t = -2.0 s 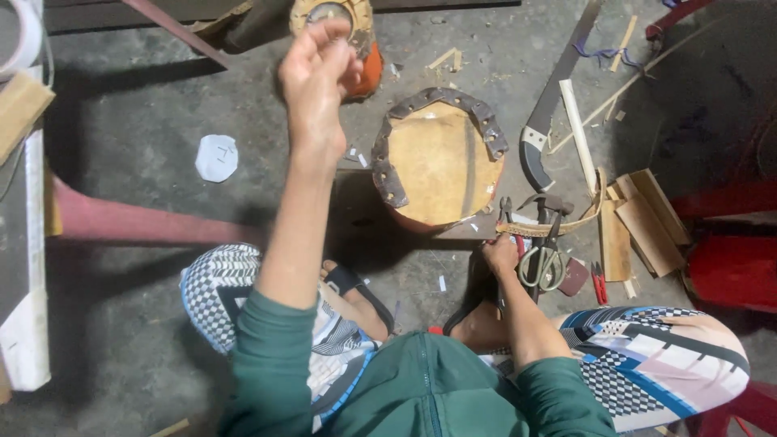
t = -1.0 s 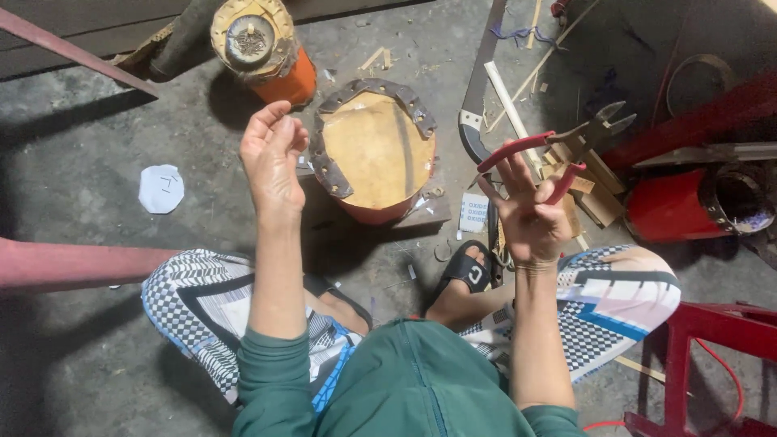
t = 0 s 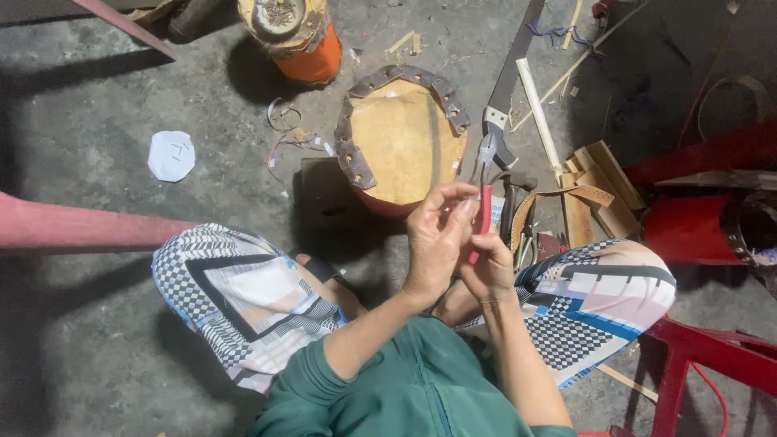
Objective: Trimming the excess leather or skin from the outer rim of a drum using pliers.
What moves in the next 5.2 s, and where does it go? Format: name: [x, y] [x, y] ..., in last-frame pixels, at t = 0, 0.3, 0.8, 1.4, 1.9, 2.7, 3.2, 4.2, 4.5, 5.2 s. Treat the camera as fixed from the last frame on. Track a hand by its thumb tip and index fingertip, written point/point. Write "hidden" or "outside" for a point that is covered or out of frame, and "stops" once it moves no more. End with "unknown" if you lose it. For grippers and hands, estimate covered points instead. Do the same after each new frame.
red-handled cutting pliers: [484, 185] [497, 177] [501, 165] [534, 148] [535, 157] [533, 160] [529, 161] [502, 118] [508, 122] [390, 204]
left hand: [477, 202]/[479, 187] [386, 209]/[376, 200] [332, 192]/[332, 191] [333, 182]/[330, 175] [335, 179]/[328, 172] [340, 184]/[337, 175] [342, 182]/[343, 177] stops
right hand: [477, 238]/[473, 215] [468, 232]/[490, 192] [473, 221]/[482, 170] [499, 174]/[511, 154] [501, 183]/[511, 164] [504, 183]/[511, 167] [503, 182]/[509, 166] [472, 153]/[484, 128] [476, 155]/[488, 131] [412, 225]/[386, 184]

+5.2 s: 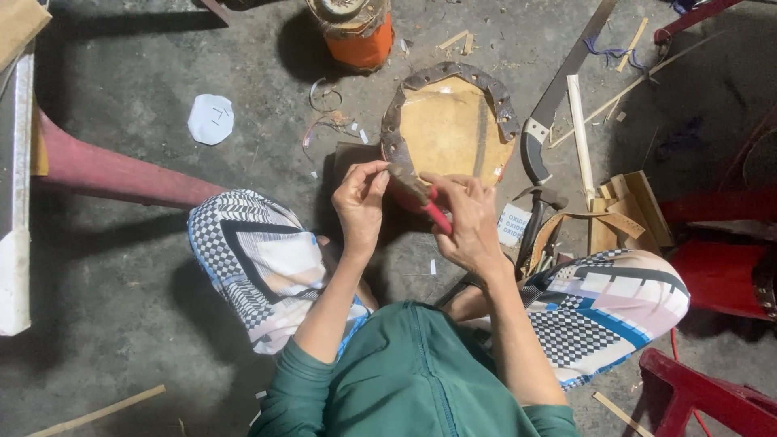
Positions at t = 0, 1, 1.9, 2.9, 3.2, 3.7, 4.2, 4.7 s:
red-handled cutting pliers: [425, 200] [489, 162] [547, 121] stops
small metal nail: [391, 166] [395, 167] [391, 167] [401, 169] [407, 171] [404, 172] [390, 169] [398, 171]
left hand: [387, 171]/[389, 165] [388, 170]/[391, 165] [386, 169]/[387, 163] [399, 170]/[396, 169] [406, 172]/[403, 172] [403, 174]/[400, 174] [386, 168]/[385, 170] [393, 171]/[392, 171]
right hand: [443, 225]/[426, 180] [485, 173]/[482, 148] [512, 147]/[526, 128] stops

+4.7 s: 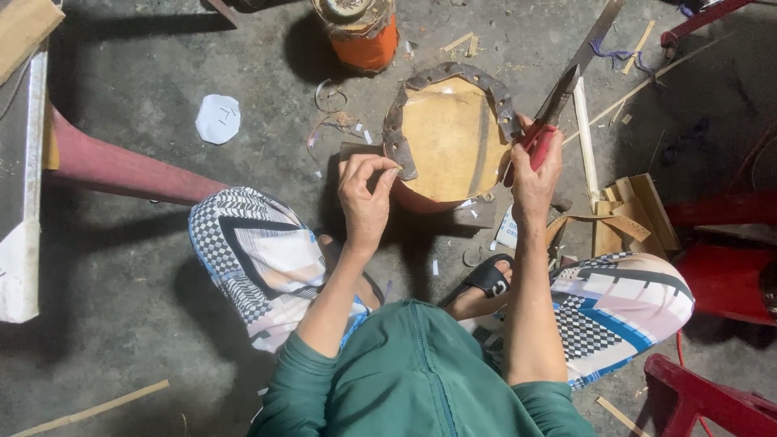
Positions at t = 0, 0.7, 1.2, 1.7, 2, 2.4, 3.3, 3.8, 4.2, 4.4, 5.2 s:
red-handled cutting pliers: [548, 119] [547, 120] [547, 120] [545, 121] [574, 132] [450, 185] [428, 191] [439, 182] [444, 182] [428, 183] [460, 184]
right hand: [514, 146]/[528, 124] [516, 146]/[528, 125] [514, 147]/[528, 124] [514, 149]/[526, 126] [542, 151]/[555, 126] [451, 215]/[461, 181] [420, 215]/[442, 187] [423, 209]/[450, 179] [426, 205]/[458, 178] [416, 213]/[442, 190] [461, 194]/[465, 191]

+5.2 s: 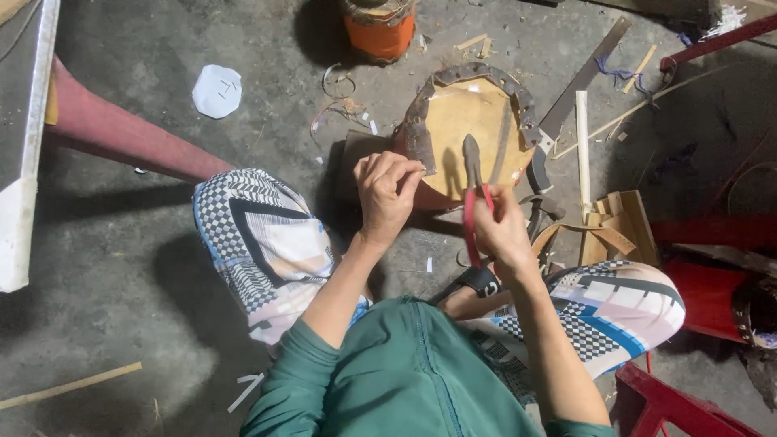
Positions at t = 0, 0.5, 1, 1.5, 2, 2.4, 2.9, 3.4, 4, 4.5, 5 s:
red-handled cutting pliers: [475, 186] [476, 188] [475, 189] [471, 190] [455, 194] [464, 194] [441, 185] [463, 177] [465, 193] [446, 188] [494, 176]
right hand: [476, 197]/[477, 193] [454, 226]/[495, 177] [465, 226]/[490, 189] [456, 240]/[508, 191] [455, 239]/[474, 191] [448, 228]/[485, 188] [434, 230]/[458, 185] [448, 210]/[475, 175] [442, 229]/[480, 187] [438, 229]/[463, 191] [463, 221]/[511, 179]

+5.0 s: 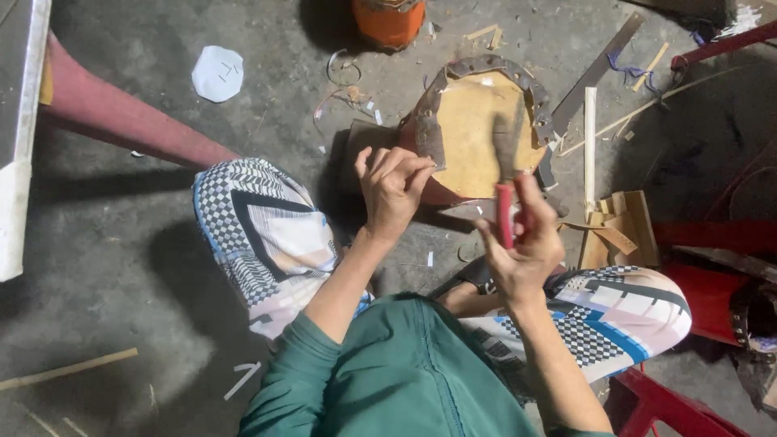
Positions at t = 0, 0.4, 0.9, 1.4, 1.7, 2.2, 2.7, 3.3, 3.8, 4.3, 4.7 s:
red-handled cutting pliers: [506, 177] [484, 182] [475, 193] [451, 181] [506, 177] [505, 187] [480, 193] [476, 197] [487, 209] [445, 190] [446, 189]
right hand: [471, 222]/[524, 180] [452, 221]/[500, 178] [454, 214]/[489, 185] [445, 218]/[471, 185] [497, 222]/[477, 201] [516, 228]/[494, 204] [476, 232]/[481, 204] [472, 232]/[480, 205] [454, 243]/[507, 201] [433, 227]/[457, 192] [438, 223]/[462, 192]

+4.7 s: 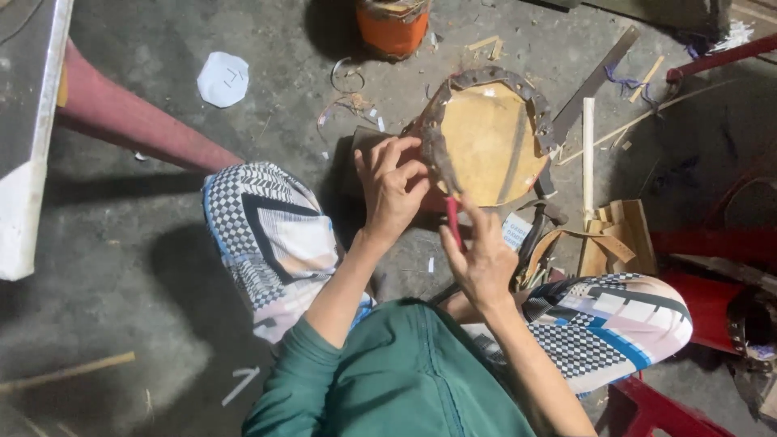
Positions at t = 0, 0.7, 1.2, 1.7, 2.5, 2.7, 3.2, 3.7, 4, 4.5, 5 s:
red-handled cutting pliers: [452, 192] [458, 195] [519, 195] [480, 195] [482, 200] [482, 200] [481, 200] [453, 192] [452, 191] [474, 192] [496, 189]
left hand: [435, 175]/[430, 174] [438, 178]/[434, 175] [436, 176]/[433, 174] [433, 179]/[432, 174] [428, 172]/[439, 164] [427, 175]/[437, 157] [439, 174]/[441, 171] [435, 177]/[428, 173] [437, 176]/[431, 175] [442, 177]/[435, 175] [439, 177]/[440, 172]
right hand: [443, 225]/[467, 195] [445, 234]/[476, 199] [490, 236]/[538, 206] [467, 231]/[497, 196] [465, 233]/[493, 202] [465, 233]/[492, 203] [462, 233]/[490, 203] [445, 228]/[471, 195] [443, 228]/[465, 195] [454, 233]/[492, 194] [474, 228]/[512, 194]

